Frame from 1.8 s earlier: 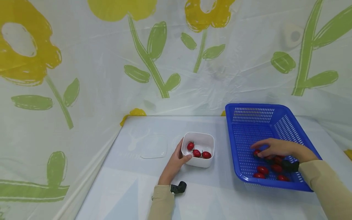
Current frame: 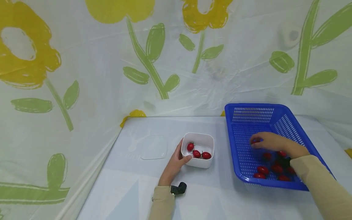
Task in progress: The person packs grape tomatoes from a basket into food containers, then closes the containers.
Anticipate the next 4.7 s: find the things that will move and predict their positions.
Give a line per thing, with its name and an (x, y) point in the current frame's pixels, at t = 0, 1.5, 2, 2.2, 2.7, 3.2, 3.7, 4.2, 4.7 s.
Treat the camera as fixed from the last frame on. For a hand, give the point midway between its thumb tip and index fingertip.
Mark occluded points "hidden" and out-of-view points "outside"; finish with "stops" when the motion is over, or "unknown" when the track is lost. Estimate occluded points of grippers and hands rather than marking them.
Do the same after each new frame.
red grape tomato: (255, 141) (250, 139) (246, 143) (242, 144) (237, 138) (227, 136) (220, 131) (213, 133) (204, 136)
right hand: (251, 146) (245, 142) (239, 145) (236, 145) (232, 138) (223, 136) (219, 130) (213, 134) (203, 136)

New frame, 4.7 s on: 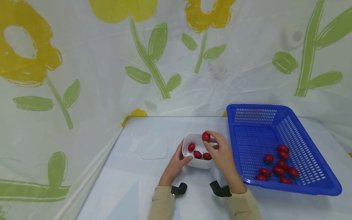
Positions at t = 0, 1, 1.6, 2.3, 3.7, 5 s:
red grape tomato: (206, 137) (202, 141) (199, 147) stops
right hand: (204, 136) (199, 141) (201, 142) (202, 141) (227, 149) (262, 151)

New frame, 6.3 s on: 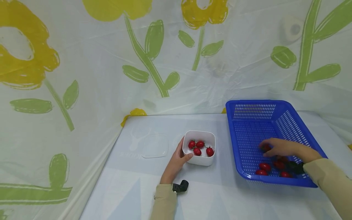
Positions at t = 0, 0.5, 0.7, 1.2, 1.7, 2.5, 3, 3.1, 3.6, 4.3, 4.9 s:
red grape tomato: (266, 148) (268, 147) (266, 148) (267, 147) (265, 143) (255, 142) (249, 141) (248, 139) (241, 137) (227, 135) (219, 137)
right hand: (261, 154) (265, 155) (263, 154) (264, 155) (259, 149) (250, 144) (243, 143) (242, 142) (237, 137) (225, 134) (218, 136)

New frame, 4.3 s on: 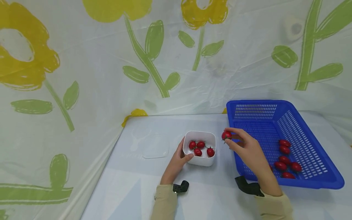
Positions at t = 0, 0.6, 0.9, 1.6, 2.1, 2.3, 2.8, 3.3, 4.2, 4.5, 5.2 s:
red grape tomato: (227, 136) (220, 138) (211, 140) (206, 144) (206, 145) (206, 145) (203, 151) stops
right hand: (225, 134) (219, 137) (210, 140) (203, 144) (204, 145) (203, 146) (203, 146) (202, 145) (207, 149) (219, 145) (226, 145)

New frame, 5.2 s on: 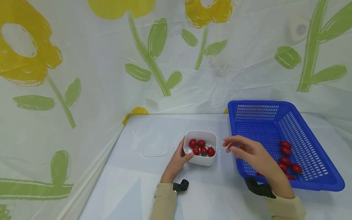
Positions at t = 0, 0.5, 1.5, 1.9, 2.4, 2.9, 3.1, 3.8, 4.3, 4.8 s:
red grape tomato: (286, 151) (286, 151) (286, 151) (286, 151) (286, 151) (285, 149) (283, 148) (279, 149) (279, 142) (281, 138)
right hand: (228, 146) (237, 146) (272, 141) (278, 146) (283, 152) (280, 151) (277, 151) (275, 155) (274, 146) (276, 139)

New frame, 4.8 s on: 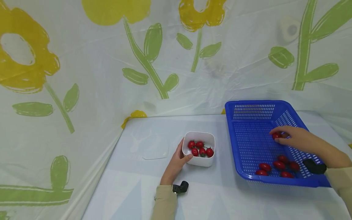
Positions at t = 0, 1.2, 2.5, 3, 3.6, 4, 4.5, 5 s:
red grape tomato: (276, 136) (250, 141) (213, 140) (200, 140) (193, 145) (192, 148) (189, 153) (189, 153)
right hand: (273, 138) (246, 142) (209, 139) (197, 139) (190, 146) (189, 149) (190, 149) (192, 145)

